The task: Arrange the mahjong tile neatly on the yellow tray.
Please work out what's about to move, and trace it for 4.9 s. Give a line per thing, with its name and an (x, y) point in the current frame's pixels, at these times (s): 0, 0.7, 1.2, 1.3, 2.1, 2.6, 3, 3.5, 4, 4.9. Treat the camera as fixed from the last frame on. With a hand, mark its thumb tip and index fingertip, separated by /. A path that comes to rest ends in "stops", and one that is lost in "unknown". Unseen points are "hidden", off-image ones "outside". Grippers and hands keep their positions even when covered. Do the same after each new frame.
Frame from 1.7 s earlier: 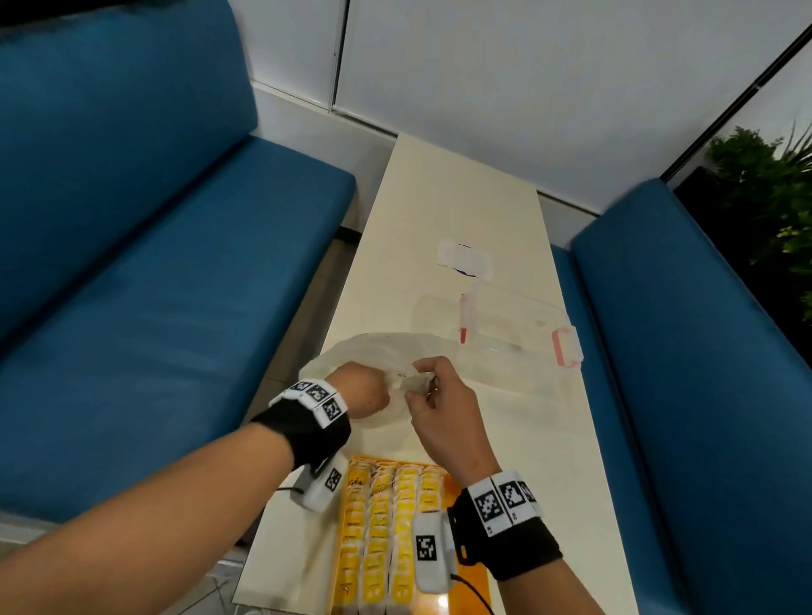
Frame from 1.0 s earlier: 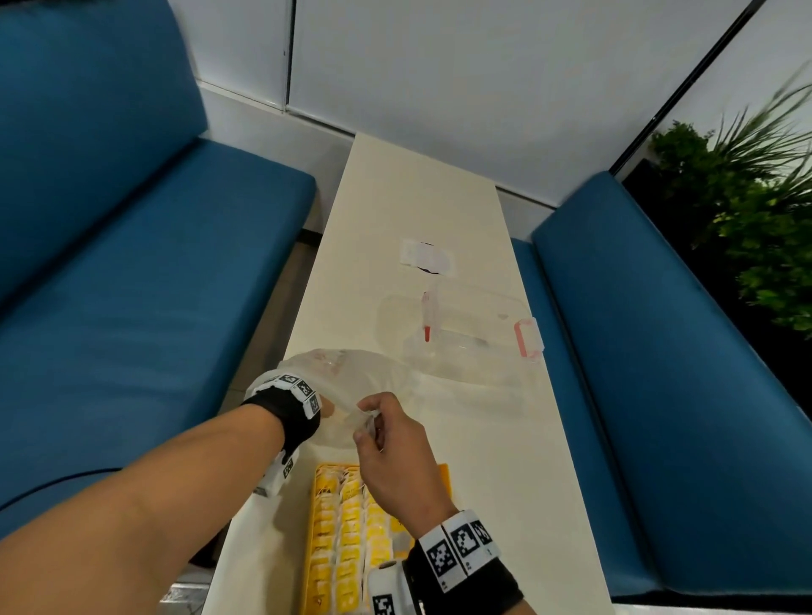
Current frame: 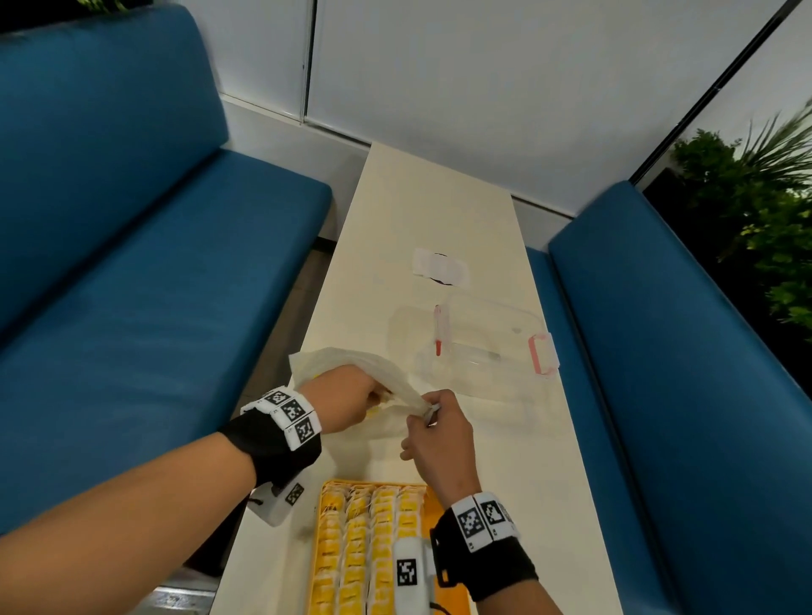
translucent plastic bag: (362, 374) (389, 390) (397, 400) (368, 402) stops
bunch of yellow and white mahjong tiles: hidden (378, 393) (382, 398) (380, 408) (380, 455) (366, 468) (357, 466) (345, 472) (322, 481) (334, 490)
yellow and white mahjong tile: hidden hidden hidden hidden hidden hidden (384, 458) (383, 459) (418, 497) (408, 575)
yellow and white mahjong tile: hidden hidden hidden hidden hidden hidden hidden hidden (341, 462) (354, 472)
yellow and white mahjong tile: hidden hidden hidden hidden hidden hidden (363, 482) (350, 490) (326, 500) (339, 511)
left hand: (370, 396)/(382, 400) (378, 383)/(395, 366) (387, 382)/(398, 365) (385, 393)/(398, 377) (377, 412)/(397, 421) (370, 423)/(403, 448) (358, 420)/(389, 437) (348, 428)/(379, 445) (321, 440)/(350, 455) (335, 446)/(361, 462)
right hand: (417, 417)/(420, 404) (428, 427)/(431, 415) (426, 444)/(449, 413) (435, 442)/(457, 398) (379, 471)/(381, 452) (370, 466)/(380, 431) (379, 461)/(377, 440) (392, 458)/(385, 448) (430, 493)/(434, 492) (420, 569)/(415, 552)

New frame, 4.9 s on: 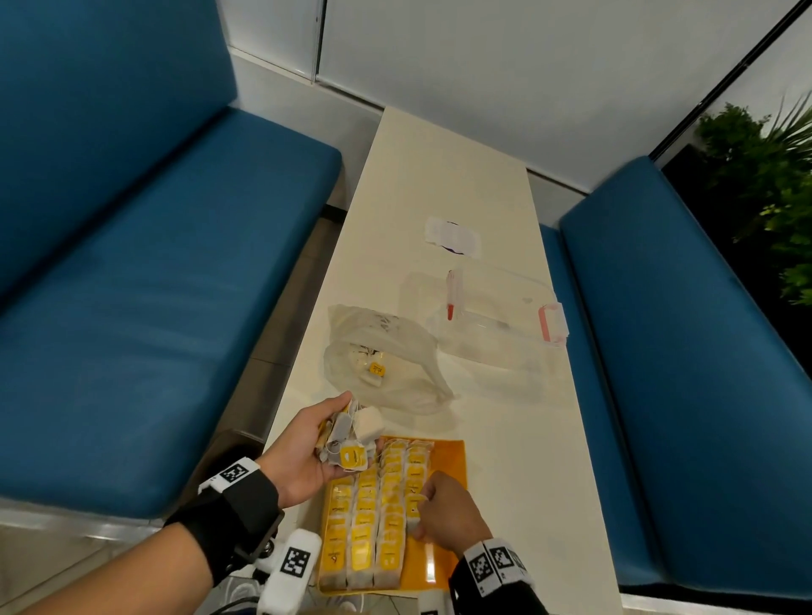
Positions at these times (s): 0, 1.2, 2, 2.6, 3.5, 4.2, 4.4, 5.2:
bunch of yellow and white mahjong tiles: (349, 437) (356, 446) (351, 439) (348, 439) (349, 440) (348, 442) (349, 444) (352, 414)
yellow and white mahjong tile: (368, 422) (379, 438) (399, 420) (423, 441) (423, 522) (413, 519) (412, 520) hidden
yellow and white mahjong tile: (353, 457) (360, 467) (352, 463) (348, 460) (350, 463) (349, 465) (350, 468) (365, 436)
left hand: (351, 397)/(375, 414) (371, 404)/(391, 426) (361, 402)/(383, 413) (356, 400)/(377, 412) (358, 403)/(378, 415) (356, 405)/(377, 416) (357, 407)/(378, 421) (357, 382)/(383, 394)
right hand: (427, 515)/(423, 500) (385, 433)/(389, 430) (416, 407)/(414, 407) (434, 431)/(428, 428) (440, 505)/(427, 501) (415, 507)/(422, 489) (414, 504)/(417, 496) (371, 444)/(379, 436)

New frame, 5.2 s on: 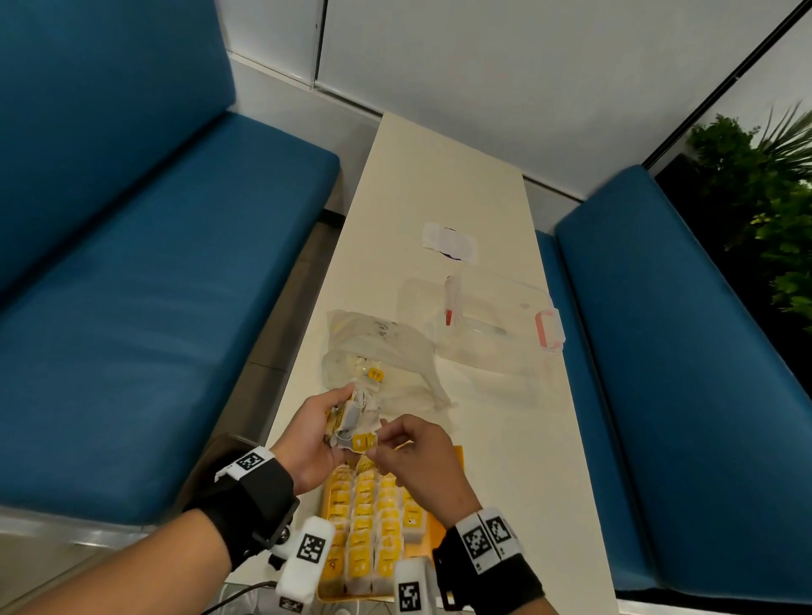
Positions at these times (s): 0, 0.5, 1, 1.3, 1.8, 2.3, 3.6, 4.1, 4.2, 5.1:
bunch of yellow and white mahjong tiles: (351, 420) (349, 415) (343, 420) (345, 423) (344, 432) (344, 434) (350, 440) (344, 433) stops
yellow and white mahjong tile: (364, 441) (373, 440) (416, 459) (425, 476) (418, 536) (414, 541) hidden hidden hidden hidden
left hand: (356, 388)/(382, 399) (350, 385)/(375, 394) (345, 391)/(366, 398) (348, 394)/(367, 403) (348, 402)/(368, 413) (349, 405)/(368, 418) (362, 408)/(384, 425) (351, 401)/(371, 412) stops
right hand: (370, 450)/(378, 441) (388, 437)/(388, 433) (434, 453)/(434, 454) (444, 472)/(439, 463) (431, 530)/(425, 520) (422, 525)/(426, 505) (371, 441)/(374, 416) (404, 435)/(398, 423) (400, 442)/(394, 429) (385, 444)/(383, 417)

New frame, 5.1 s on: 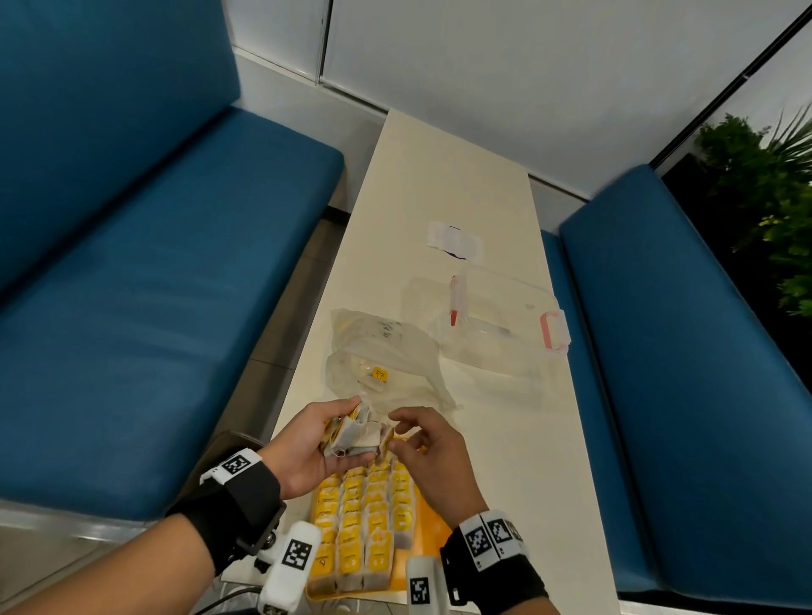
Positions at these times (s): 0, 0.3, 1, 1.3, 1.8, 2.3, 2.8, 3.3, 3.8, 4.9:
bunch of yellow and white mahjong tiles: (354, 431) (351, 429) (338, 423) (339, 430) stops
yellow and white mahjong tile: (387, 440) (385, 446) (406, 472) (415, 472) (420, 501) (409, 544) (405, 546) (403, 550) (400, 548) (402, 543)
right hand: (390, 445)/(388, 419) (391, 444)/(382, 438) (420, 471)/(426, 470) (436, 470)/(435, 463) (428, 485)/(431, 485) (420, 525)/(414, 523) (422, 533)/(403, 528) (414, 531)/(409, 521) (404, 530)/(409, 504) (410, 438)/(401, 439)

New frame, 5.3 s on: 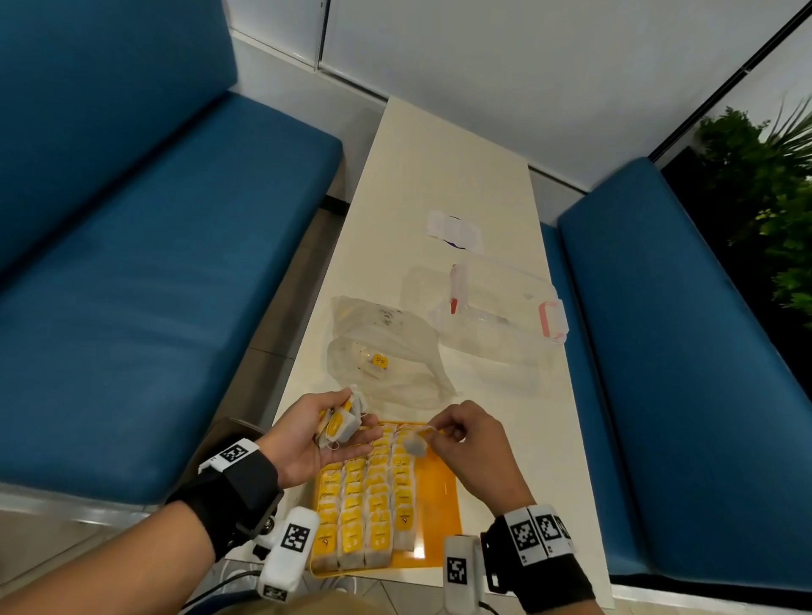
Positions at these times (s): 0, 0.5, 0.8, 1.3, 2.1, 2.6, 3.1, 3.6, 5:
bunch of yellow and white mahjong tiles: (340, 420) (338, 423) (338, 422) (337, 423) (353, 435) (348, 439) (348, 429) (346, 430) (343, 434)
yellow and white mahjong tile: (415, 444) (423, 478) (409, 532) (404, 545) stops
yellow and white mahjong tile: hidden hidden hidden hidden hidden (364, 443) (407, 434) (426, 448) (424, 447)
left hand: (351, 392)/(367, 410) (350, 393)/(368, 412) (349, 394)/(368, 412) (349, 394)/(367, 412) (362, 403)/(376, 418) (363, 409)/(377, 416) (354, 403)/(371, 421) stops
right hand: (431, 436)/(430, 431) (433, 472)/(438, 470) (427, 512)/(418, 511) (417, 525)/(405, 520) (386, 446)/(392, 442) (370, 447)/(350, 426) (425, 429)/(416, 424) (443, 442)/(439, 442) (433, 440)/(436, 438)

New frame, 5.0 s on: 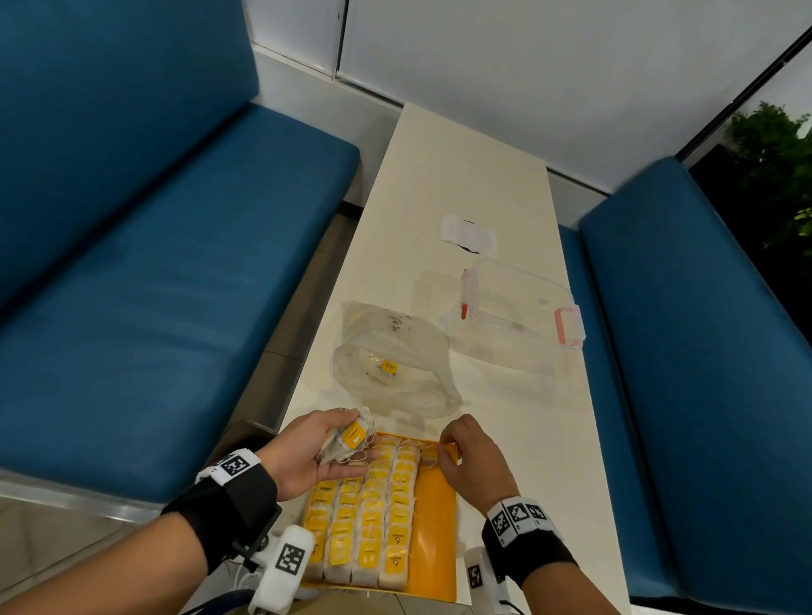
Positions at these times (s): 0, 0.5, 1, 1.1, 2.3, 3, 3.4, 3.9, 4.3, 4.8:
bunch of yellow and white mahjong tiles: (348, 440) (359, 437) (363, 436) (361, 437) (355, 427) (356, 424) (355, 428) (368, 440) (368, 447) (349, 443)
yellow and white mahjong tile: (354, 435) (369, 434) (392, 437) (394, 441) (429, 479) (429, 463) (428, 462) hidden hidden hidden
yellow and white mahjong tile: hidden hidden hidden hidden hidden hidden hidden (383, 433) (391, 438) (426, 454)
left hand: (356, 413)/(372, 429) (369, 411)/(385, 429) (383, 403)/(398, 417) (383, 408)/(395, 417) (374, 417)/(379, 416) (372, 414)/(379, 412) (372, 414)/(378, 414) (382, 419)/(393, 423) (392, 430)/(403, 428) (374, 407)/(389, 416)
right hand: (441, 449)/(443, 447) (419, 433)/(421, 431) (386, 442)/(377, 424) (385, 442)/(383, 430) (447, 466)/(434, 466) (438, 450)/(439, 451) (438, 447)/(441, 452) (416, 438)/(408, 429) (405, 440)/(399, 433) (439, 431)/(431, 438)

